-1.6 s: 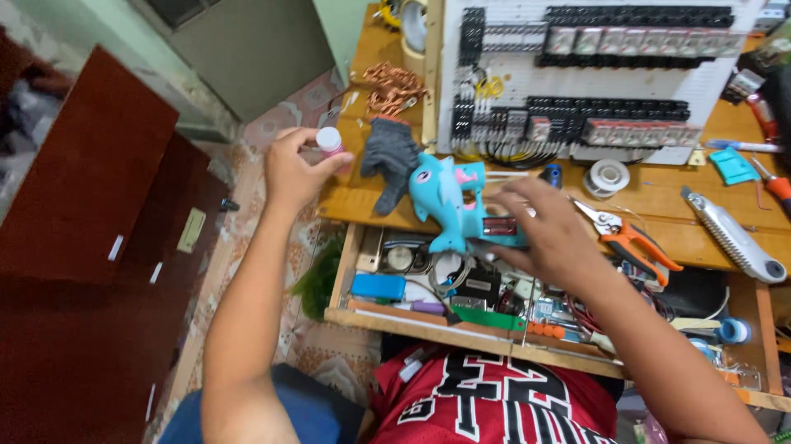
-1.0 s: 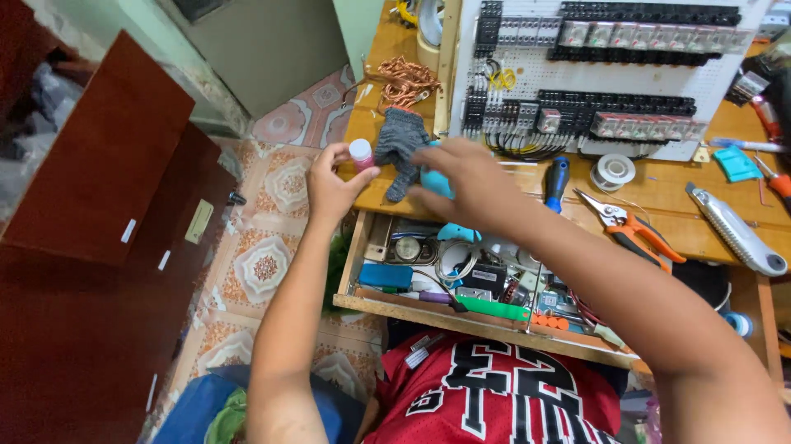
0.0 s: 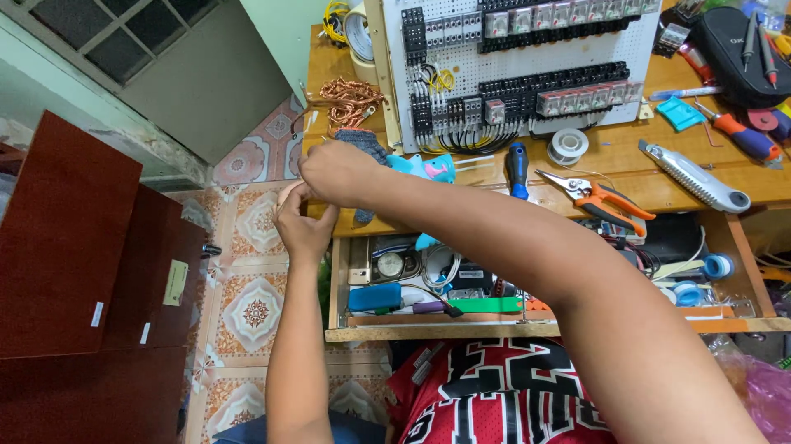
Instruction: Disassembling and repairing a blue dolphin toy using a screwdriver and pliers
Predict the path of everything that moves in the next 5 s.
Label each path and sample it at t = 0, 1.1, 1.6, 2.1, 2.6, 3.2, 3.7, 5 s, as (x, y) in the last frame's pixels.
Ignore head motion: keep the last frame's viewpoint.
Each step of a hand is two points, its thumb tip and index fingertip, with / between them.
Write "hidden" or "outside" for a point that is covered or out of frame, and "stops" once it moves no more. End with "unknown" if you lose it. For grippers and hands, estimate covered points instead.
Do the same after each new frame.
blue dolphin bubble gun: (414, 170) (414, 170) (414, 170) (414, 170) (414, 170) (414, 170) (414, 170) (520, 114)
small pink bottle: hidden hidden (321, 194) (321, 191) (318, 197) (325, 196) (325, 195) (374, 193)
white bottle cap: hidden hidden (311, 185) (312, 149) (313, 161) (328, 169) stops
left hand: (335, 197)/(317, 190) (332, 201)/(316, 191) (337, 202)/(315, 187) (332, 199)/(309, 186) (328, 205)/(307, 192) (338, 204)/(315, 193) (339, 203)/(313, 192) (391, 208)/(363, 185)
right hand: (307, 184)/(322, 180) (321, 193)/(309, 175) (319, 195)/(312, 176) (323, 164)/(305, 142) (317, 176)/(305, 155) (313, 158)/(302, 138) (466, 247)/(457, 201) (538, 213)/(516, 140)

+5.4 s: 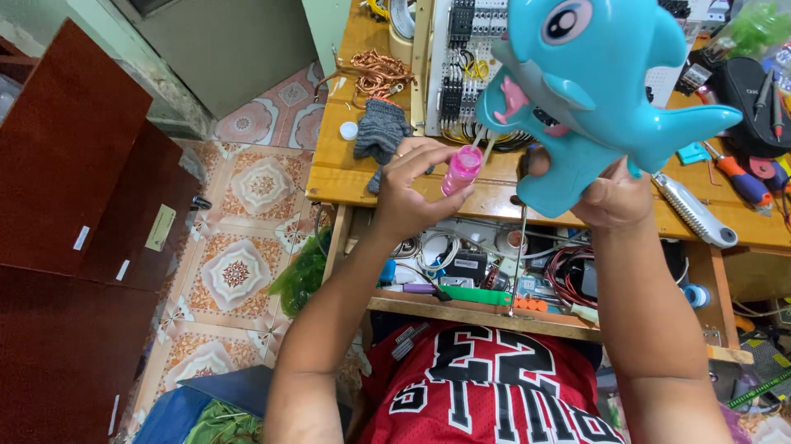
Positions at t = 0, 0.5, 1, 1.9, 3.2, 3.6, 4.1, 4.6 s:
blue dolphin bubble gun: (593, 84) (588, 97) (550, 117) (528, 125) (501, 135) (496, 138) (503, 128) (448, 97)
small pink bottle: (462, 171) (467, 170) (473, 168) (470, 167) (457, 172) (454, 171) (451, 159) (397, 144)
left hand: (472, 186)/(461, 153) (477, 190)/(465, 153) (483, 186)/(471, 145) (473, 172)/(472, 137) (470, 179)/(468, 147) (473, 178)/(460, 142) (468, 166)/(456, 135) (417, 139)/(394, 121)
right hand: (593, 187)/(553, 129) (592, 192)/(557, 131) (560, 212)/(535, 152) (526, 204)/(527, 131) (505, 207)/(506, 145) (508, 207)/(508, 150) (502, 201)/(499, 165) (438, 156)/(442, 156)

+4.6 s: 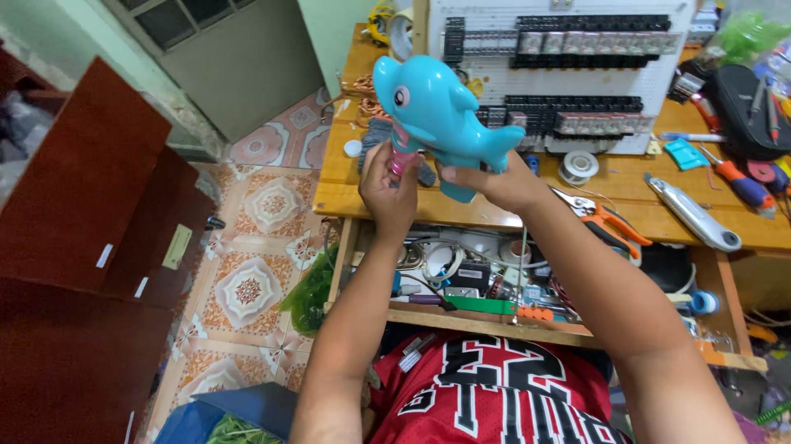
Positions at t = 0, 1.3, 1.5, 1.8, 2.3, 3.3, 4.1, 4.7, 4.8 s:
blue dolphin bubble gun: (445, 116) (370, 76) (377, 73) (384, 72) (381, 73) (390, 44) stops
small pink bottle: (399, 162) (345, 150) (351, 154) (351, 156) (351, 155) (346, 116) stops
left hand: (418, 156)/(396, 140) (365, 141)/(331, 138) (373, 143)/(339, 141) (372, 142)/(339, 144) (371, 145)/(339, 142) (372, 142)/(324, 131) (371, 142)/(329, 132) stops
right hand: (437, 171)/(440, 171) (383, 131)/(369, 118) (397, 128)/(377, 119) (406, 126)/(383, 116) (401, 123)/(389, 120) (392, 101)/(386, 87) (402, 96)/(388, 82) stops

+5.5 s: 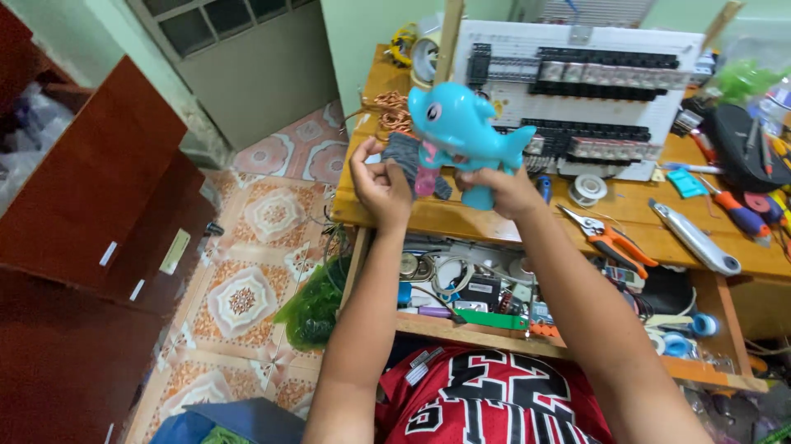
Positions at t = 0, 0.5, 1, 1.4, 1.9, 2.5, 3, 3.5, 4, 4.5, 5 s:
blue dolphin bubble gun: (463, 128) (511, 181) (513, 189) stops
small pink bottle: (425, 180) (462, 234) (468, 258) (468, 264) (467, 266) (467, 264) (466, 263) (464, 261) stops
left hand: (389, 163)/(370, 142) (424, 169)/(421, 155) (486, 224)/(476, 186) (485, 225)/(477, 186) (485, 224)/(476, 185) (483, 222)/(475, 186) (481, 219)/(475, 188) (478, 218)/(471, 189) stops
right hand: (459, 181)/(459, 165) (509, 225)/(501, 212) (526, 235)/(502, 223) (528, 238)/(506, 227) (523, 240)/(504, 229) (523, 240)/(503, 228) (522, 239)/(498, 224) (520, 238)/(496, 225) stops

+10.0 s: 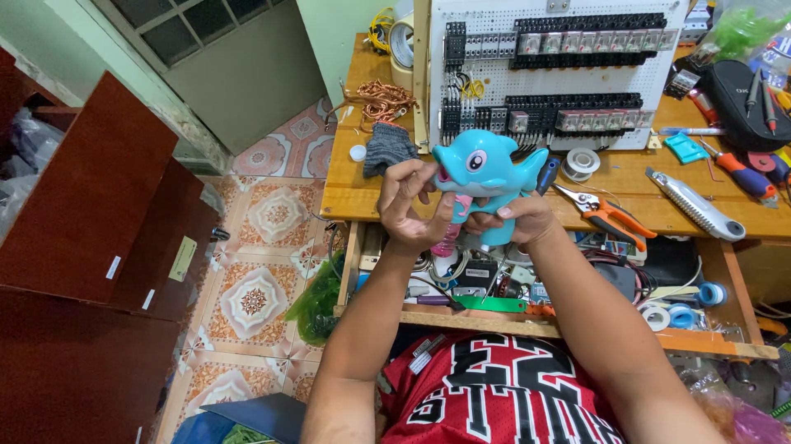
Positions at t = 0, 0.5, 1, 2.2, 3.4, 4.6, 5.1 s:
blue dolphin bubble gun: (487, 171) (487, 171) (487, 172) (500, 146) (488, 148) stops
small pink bottle: (445, 241) (445, 240) (445, 241) (446, 200) (456, 178) stops
left hand: (448, 192)/(432, 164) (447, 191)/(413, 157) (450, 190)/(436, 167) (442, 164)/(433, 149) (467, 180)/(434, 141) (466, 179)/(436, 145) (472, 184)/(445, 145)
right hand: (499, 218)/(480, 207) (500, 216)/(481, 206) (501, 217)/(482, 206) (499, 194)/(481, 177) (484, 176)/(496, 191) (483, 179)/(474, 175) (485, 177)/(489, 187)

